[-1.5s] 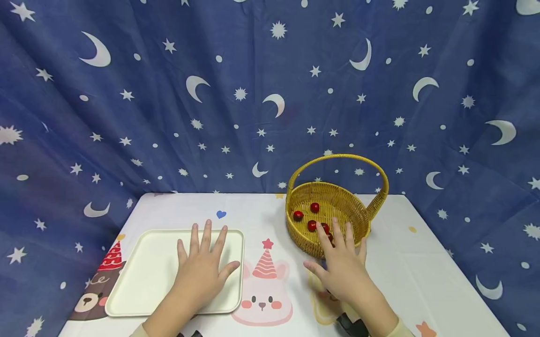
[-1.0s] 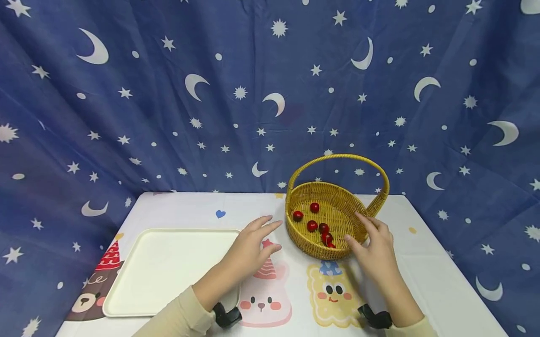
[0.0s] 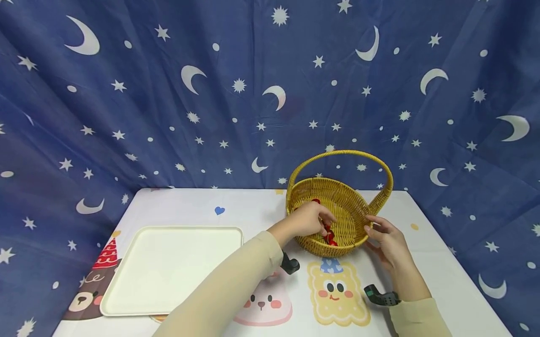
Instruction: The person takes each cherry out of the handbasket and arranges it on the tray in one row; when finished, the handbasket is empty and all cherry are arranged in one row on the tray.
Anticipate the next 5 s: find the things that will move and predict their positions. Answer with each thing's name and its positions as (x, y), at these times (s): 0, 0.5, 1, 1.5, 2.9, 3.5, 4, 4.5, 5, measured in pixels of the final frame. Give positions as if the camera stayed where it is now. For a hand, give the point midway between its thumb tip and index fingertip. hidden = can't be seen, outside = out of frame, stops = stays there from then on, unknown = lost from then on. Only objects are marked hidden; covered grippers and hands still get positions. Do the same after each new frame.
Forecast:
red cherry: (329, 236) (329, 236) (328, 230) (326, 210) (233, 238) stops
left hand: (329, 229) (328, 237) (330, 233) (330, 212) (236, 239) (236, 228) (287, 223) (323, 219) (327, 220)

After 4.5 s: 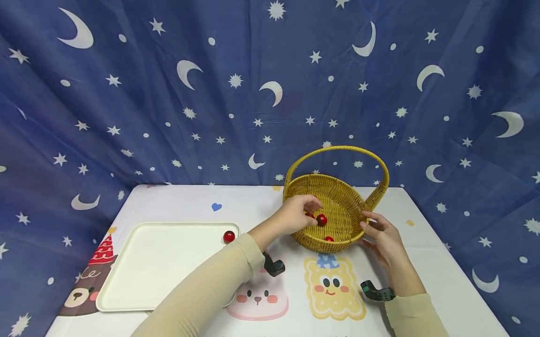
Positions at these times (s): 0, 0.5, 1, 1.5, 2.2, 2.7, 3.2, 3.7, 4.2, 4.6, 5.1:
red cherry: (310, 216) (315, 220) (319, 223) (324, 226) (330, 222) (316, 217) (256, 219) (212, 234) stops
left hand: (319, 215) (324, 216) (323, 224) (325, 228) (330, 224) (317, 220) (259, 222) (215, 235) (214, 238) (214, 238) (214, 232)

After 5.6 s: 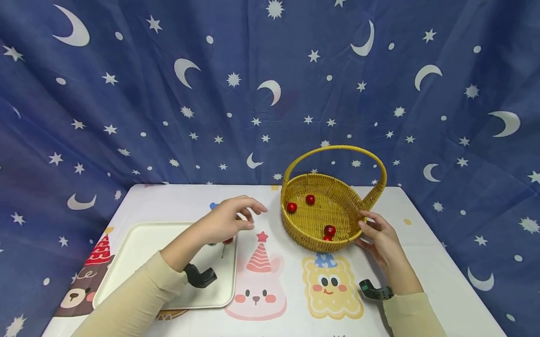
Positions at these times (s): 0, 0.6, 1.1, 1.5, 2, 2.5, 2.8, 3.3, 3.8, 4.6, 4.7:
red cherry: (330, 230) (330, 230) (330, 232) (328, 230) (323, 212) (258, 224) (208, 226) (192, 235) (193, 236) hidden hidden
left hand: (259, 220) (330, 226) (331, 230) (329, 231) (328, 216) (263, 226) (213, 228) (196, 238) (197, 238) (224, 219) (244, 219)

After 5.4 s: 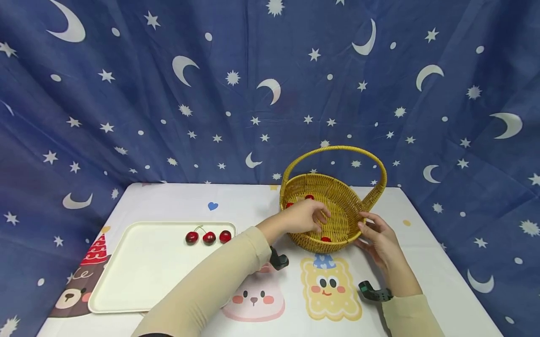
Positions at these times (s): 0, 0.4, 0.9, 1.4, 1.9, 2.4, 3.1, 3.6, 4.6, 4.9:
red cherry: (326, 240) (326, 240) (327, 239) (328, 222) (315, 213) (253, 213) (173, 233) stops
left hand: (324, 226) (325, 231) (326, 235) (333, 225) (320, 215) (255, 215) (178, 233) (177, 237) (194, 218) (249, 222)

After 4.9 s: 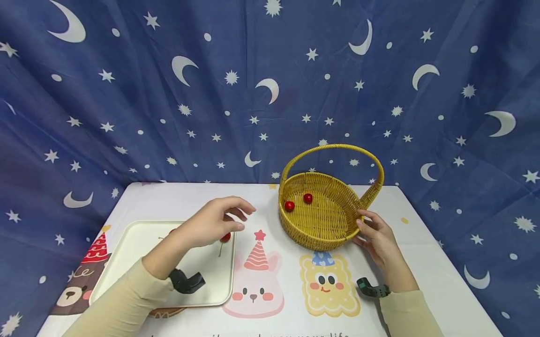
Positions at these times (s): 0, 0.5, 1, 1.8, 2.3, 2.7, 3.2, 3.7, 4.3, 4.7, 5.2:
red cherry: (308, 198) (308, 198) (308, 198) (318, 213) (322, 212) (319, 212) (255, 232) (164, 222) (157, 233) stops
left hand: (248, 219) (311, 208) (318, 201) (318, 215) (324, 216) (321, 215) (259, 234) (170, 223) (160, 235) (160, 235) (191, 217)

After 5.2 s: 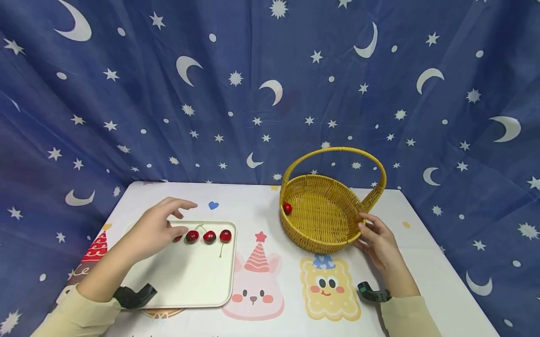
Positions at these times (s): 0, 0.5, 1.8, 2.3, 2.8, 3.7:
red cherry: (287, 208) hidden (319, 212) (321, 216) (319, 206) (149, 225)
left hand: (192, 218) (288, 221) (319, 211) (321, 219) (321, 208) (155, 226)

